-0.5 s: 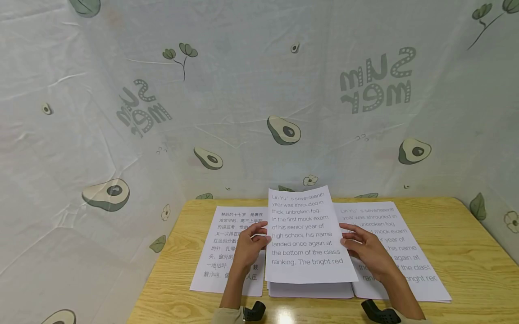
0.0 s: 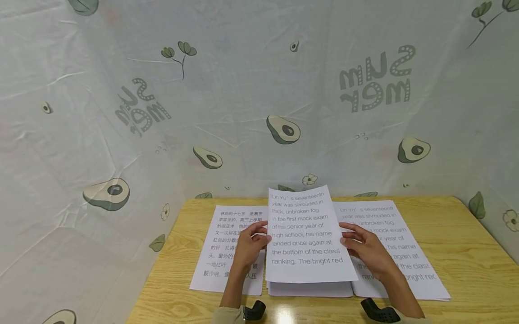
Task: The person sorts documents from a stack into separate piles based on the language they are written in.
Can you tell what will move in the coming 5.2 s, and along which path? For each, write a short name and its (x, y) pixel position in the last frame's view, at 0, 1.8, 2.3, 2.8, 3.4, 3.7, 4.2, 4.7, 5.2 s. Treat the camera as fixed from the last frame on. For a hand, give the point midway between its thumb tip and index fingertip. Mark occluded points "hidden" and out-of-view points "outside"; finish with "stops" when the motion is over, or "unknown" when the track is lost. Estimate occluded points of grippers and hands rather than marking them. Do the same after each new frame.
sheet with English text: (307, 235) (383, 246) stops
left hand: (275, 229) (347, 235) (350, 237) (351, 238) (324, 233) (294, 232) (273, 237) (275, 240) (277, 244)

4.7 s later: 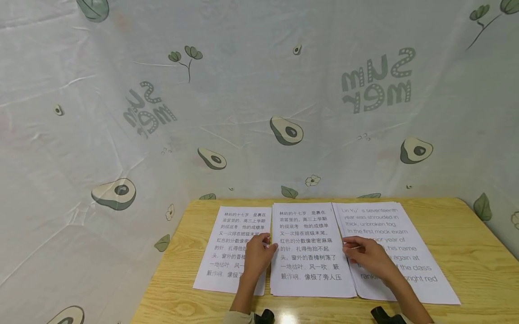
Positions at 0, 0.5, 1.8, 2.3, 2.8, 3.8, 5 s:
sheet with Chinese text: (307, 247) (307, 247) (307, 246) (307, 247) (307, 243) (304, 238) (247, 244)
left hand: (279, 240) (280, 243) (283, 239) (282, 241) (279, 238) (274, 233) (222, 238)
right hand: (348, 245) (347, 246) (343, 245) (346, 248) (347, 241) (343, 236) (285, 242)

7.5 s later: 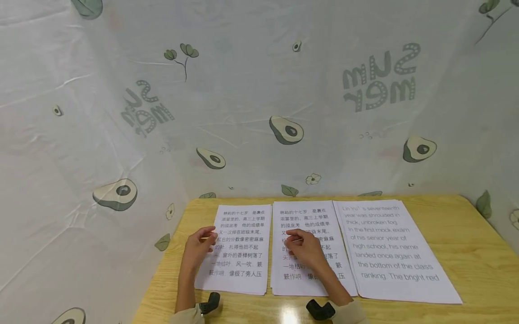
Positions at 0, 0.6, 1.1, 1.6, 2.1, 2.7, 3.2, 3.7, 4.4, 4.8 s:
left hand: (221, 232) (264, 229) (283, 231) (280, 235) stops
right hand: (290, 238) (335, 236) (346, 238) (347, 239) (346, 241) (345, 241) stops

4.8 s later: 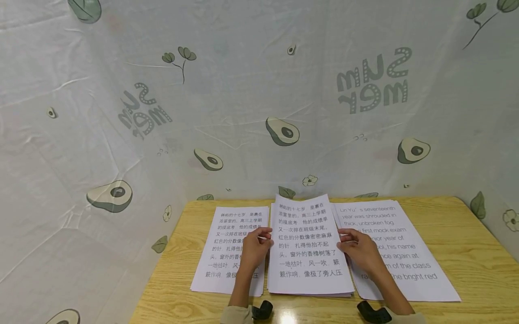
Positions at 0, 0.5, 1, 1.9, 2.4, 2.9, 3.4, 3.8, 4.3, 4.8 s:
sheet with Chinese text: (306, 244) (304, 246) (303, 245) (303, 242) (297, 243) (276, 247) (253, 248) (243, 248) (236, 248) (236, 248)
left hand: (277, 236) (278, 240) (278, 238) (274, 234) (268, 236) (248, 239) (228, 240) (216, 239) (212, 240) (212, 240)
right hand: (342, 238) (340, 240) (339, 239) (340, 235) (334, 237) (311, 241) (289, 243) (277, 244) (271, 244) (270, 245)

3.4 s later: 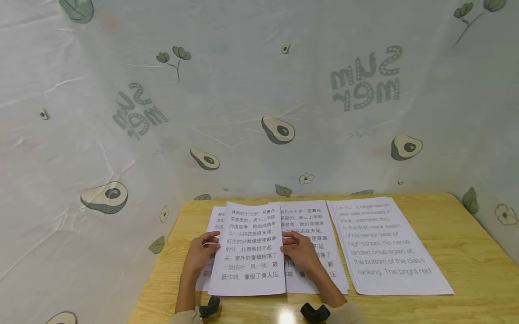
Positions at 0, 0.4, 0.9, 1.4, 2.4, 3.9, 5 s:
sheet with Chinese text: (251, 247) (242, 245) (234, 242) (234, 244) (240, 247) stops
left hand: (225, 239) (213, 239) (209, 240) (209, 240) (231, 235) (275, 236) (278, 237)
right hand: (286, 241) (274, 242) (268, 242) (267, 243) (295, 238) (341, 238) (339, 238)

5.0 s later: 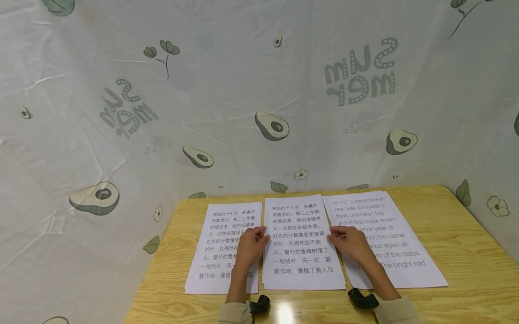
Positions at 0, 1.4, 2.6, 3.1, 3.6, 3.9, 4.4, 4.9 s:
sheet with Chinese text: (298, 240) (298, 235) (283, 236) (264, 242) (245, 244) (235, 245) (228, 245) (228, 246)
left hand: (273, 233) (270, 229) (256, 231) (236, 235) (219, 238) (209, 238) (203, 240) (202, 240)
right hand: (334, 233) (334, 226) (320, 231) (298, 236) (280, 238) (271, 238) (263, 238) (261, 240)

